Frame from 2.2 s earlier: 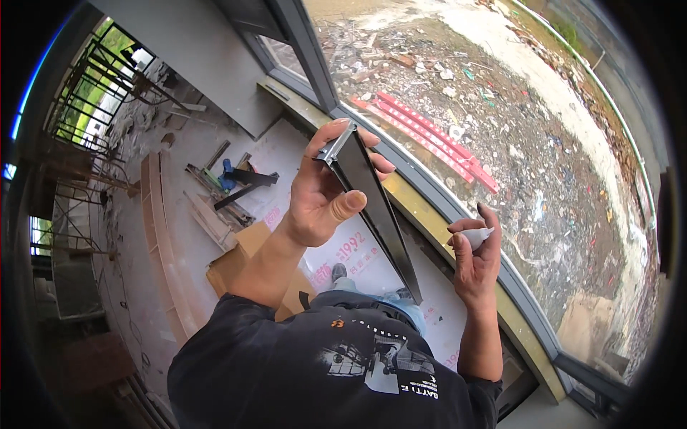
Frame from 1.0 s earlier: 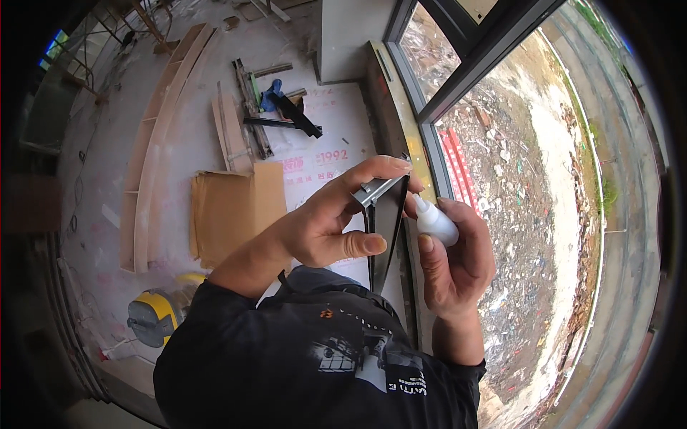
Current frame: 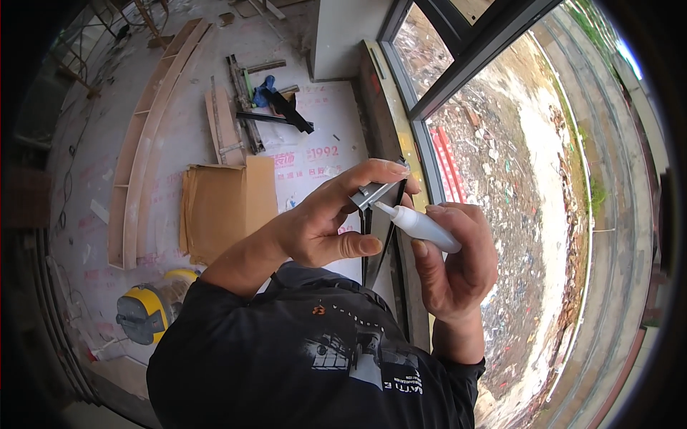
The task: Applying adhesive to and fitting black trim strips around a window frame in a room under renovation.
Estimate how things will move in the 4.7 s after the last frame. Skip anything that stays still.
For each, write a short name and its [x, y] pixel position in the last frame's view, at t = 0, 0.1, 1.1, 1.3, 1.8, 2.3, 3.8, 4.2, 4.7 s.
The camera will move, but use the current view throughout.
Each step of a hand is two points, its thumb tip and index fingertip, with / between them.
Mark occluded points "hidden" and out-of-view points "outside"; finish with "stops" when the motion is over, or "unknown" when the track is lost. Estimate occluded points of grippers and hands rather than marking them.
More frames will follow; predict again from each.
long black trim strip with metal corner connector: [379, 231] [378, 229] [384, 218] [386, 217] stops
small white glue bottle: [423, 227] [423, 226] [436, 209] [438, 207] [436, 209] [450, 214] [467, 208] [459, 197] [435, 219]
left hand: [376, 262]/[403, 170] [376, 262]/[404, 170] [385, 253]/[409, 162] [385, 252]/[411, 162] [390, 246]/[414, 155] [387, 247]/[411, 158] [383, 248]/[408, 159] [384, 248]/[405, 160] [387, 246]/[413, 157]
right hand: [410, 239]/[432, 206] [411, 236]/[431, 204] [429, 221]/[444, 188] [430, 218]/[448, 191] [432, 220]/[447, 188] [440, 218]/[463, 194] [455, 215]/[476, 193] [447, 206]/[471, 184] [423, 229]/[446, 199]

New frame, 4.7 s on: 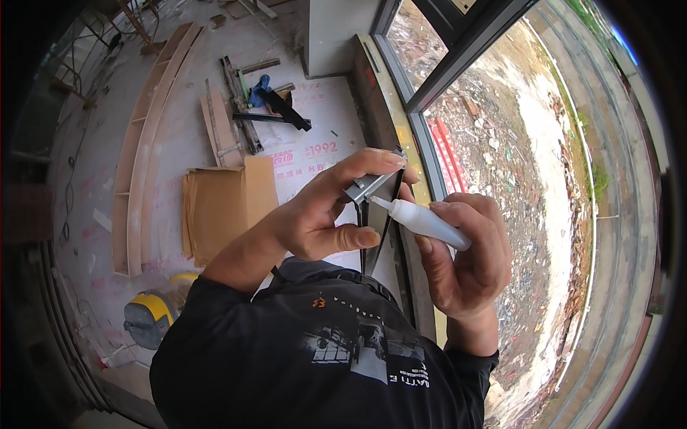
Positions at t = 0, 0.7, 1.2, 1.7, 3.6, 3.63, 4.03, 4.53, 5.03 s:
long black trim strip with metal corner connector: [376, 220] [372, 221] [329, 141] [310, 97] [335, 87] [335, 87] [331, 86] [363, 84] [369, 80]
small white glue bottle: [425, 222] [441, 220] [455, 210] [469, 233] [403, 126] stops
left hand: [377, 251]/[399, 160] [373, 256]/[394, 164] [294, 107]/[290, 44] [246, 25]/[238, 5] [322, 45]/[324, 42] [322, 45]/[324, 42] [326, 52]/[326, 48] [335, 73]/[330, 63] [272, 111]/[267, 114]
right hand: [414, 232]/[435, 202] [425, 231]/[454, 201] [442, 226]/[459, 207] [460, 239]/[467, 234] [385, 133]/[392, 132] [373, 131]/[382, 128] [334, 119]/[343, 112] [345, 115]/[353, 116] [348, 108]/[356, 111]

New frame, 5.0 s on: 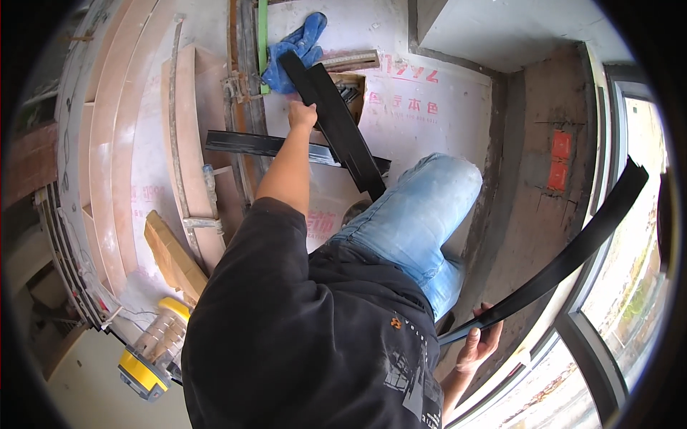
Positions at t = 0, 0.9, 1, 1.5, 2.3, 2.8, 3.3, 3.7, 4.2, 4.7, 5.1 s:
long black trim strip with metal corner connector: [569, 261] [542, 276] [544, 275] [546, 270] [538, 269] [524, 276] [512, 275] [516, 256] [520, 241] [521, 226] [525, 231]
short black trim strip: [341, 116] [341, 116] [341, 116] [341, 116] [314, 99] [410, 65] [454, 65] [467, 61] [463, 63] stops
short black trim strip: [306, 94] [339, 81] [319, 98] [300, 114] [299, 107] stops
left hand: [314, 104]/[304, 104] [331, 58]/[348, 60] [319, 70]/[318, 77] [330, 110]/[305, 102] [288, 63]/[286, 71] [371, 62]/[371, 64] [418, 63]/[414, 64] [430, 63]/[429, 64] [430, 59]/[428, 58] [428, 57]/[426, 57] [437, 55]/[432, 58]
right hand: [476, 328]/[488, 305] [461, 337]/[479, 317] [459, 339]/[477, 319] [467, 333]/[479, 314] [466, 333]/[480, 314] [458, 336]/[478, 321] [453, 335]/[471, 324] [467, 325]/[476, 317] [487, 309]/[493, 303] [494, 295]/[500, 288] [494, 304]/[501, 295]

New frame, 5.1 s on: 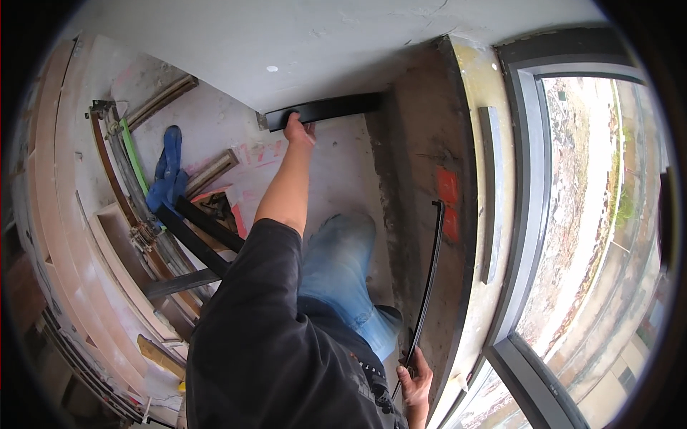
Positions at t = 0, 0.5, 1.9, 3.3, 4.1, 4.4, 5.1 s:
long black trim strip with metal corner connector: [429, 281] [420, 340] [378, 363] [368, 348] [372, 365] [385, 386] [386, 394]
short black trim strip: [323, 109] [290, 268] [355, 357] [330, 401] [338, 420] [351, 419] [344, 405]
left hand: [299, 110]/[297, 112] [261, 222]/[269, 219] [351, 358]/[369, 344] [352, 410]/[373, 381] outside/[376, 402] outside/[386, 409] outside/[394, 422]
right hand: [395, 367]/[412, 348] [392, 397]/[386, 376] [365, 413]/[367, 395] [352, 392]/[372, 380] [352, 393]/[384, 389] [360, 405]/[387, 398] [352, 410]/[379, 397]

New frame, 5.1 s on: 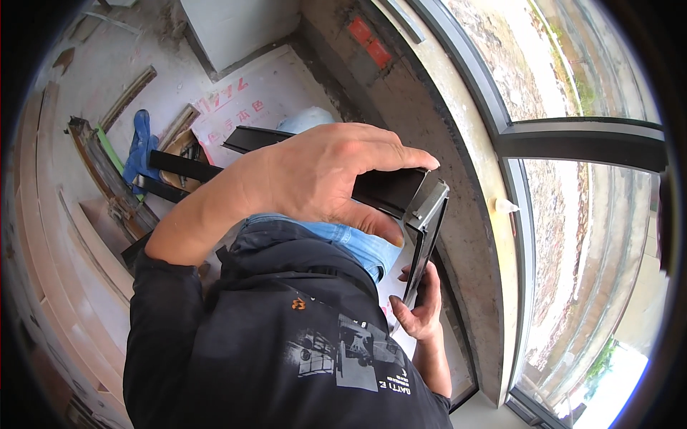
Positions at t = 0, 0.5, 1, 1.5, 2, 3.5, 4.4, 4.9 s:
long black trim strip with metal corner connector: [423, 249] [418, 250] [407, 255] [407, 255] [424, 253] [426, 261] [434, 265] [438, 266]
short black trim strip: [338, 169] [342, 174] [346, 184] [345, 181] [346, 174] [347, 182] [363, 190] [369, 186]
left hand: [384, 249]/[428, 156] [378, 263]/[432, 167] [362, 271]/[424, 176] [366, 262]/[432, 175] [384, 260]/[444, 174] [373, 272]/[445, 183] [376, 287]/[446, 188] [381, 283]/[454, 190]
right hand: [391, 302]/[416, 260] [388, 301]/[415, 260] [385, 304]/[410, 264] [385, 302]/[411, 259] [396, 281]/[448, 209] [397, 277]/[452, 205] [396, 289]/[457, 213] [398, 288]/[462, 214]

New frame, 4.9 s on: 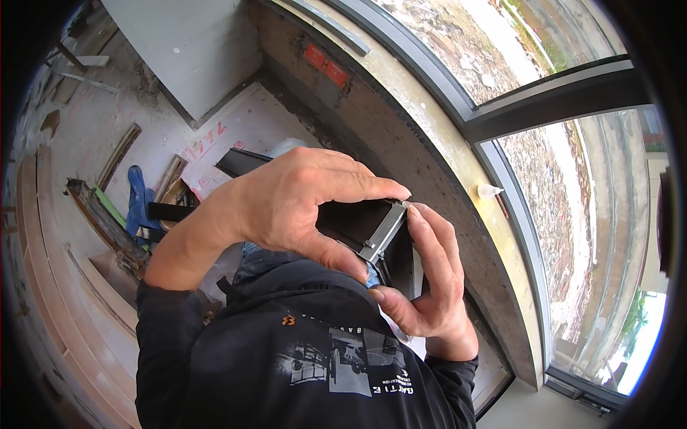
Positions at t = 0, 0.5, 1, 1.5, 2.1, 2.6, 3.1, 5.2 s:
long black trim strip with metal corner connector: [398, 263] [407, 259] [411, 238] [421, 225] [422, 228] [420, 229] [407, 234] [420, 255]
short black trim strip: [317, 204] [327, 201] [334, 185] [351, 176] [361, 168] [363, 171] [336, 190] [351, 208]
left hand: [346, 287]/[399, 189] [352, 284]/[406, 181] [379, 224]/[426, 159] [386, 201]/[424, 152] [388, 187]/[423, 146] [387, 186]/[422, 144] [373, 270]/[396, 166] [385, 275]/[422, 178]
right hand: [369, 291]/[409, 209] [376, 284]/[413, 202] [393, 246]/[423, 172] [402, 235]/[446, 153] [400, 218]/[419, 173] [398, 217]/[422, 171] [375, 264]/[412, 190] [379, 288]/[437, 212]

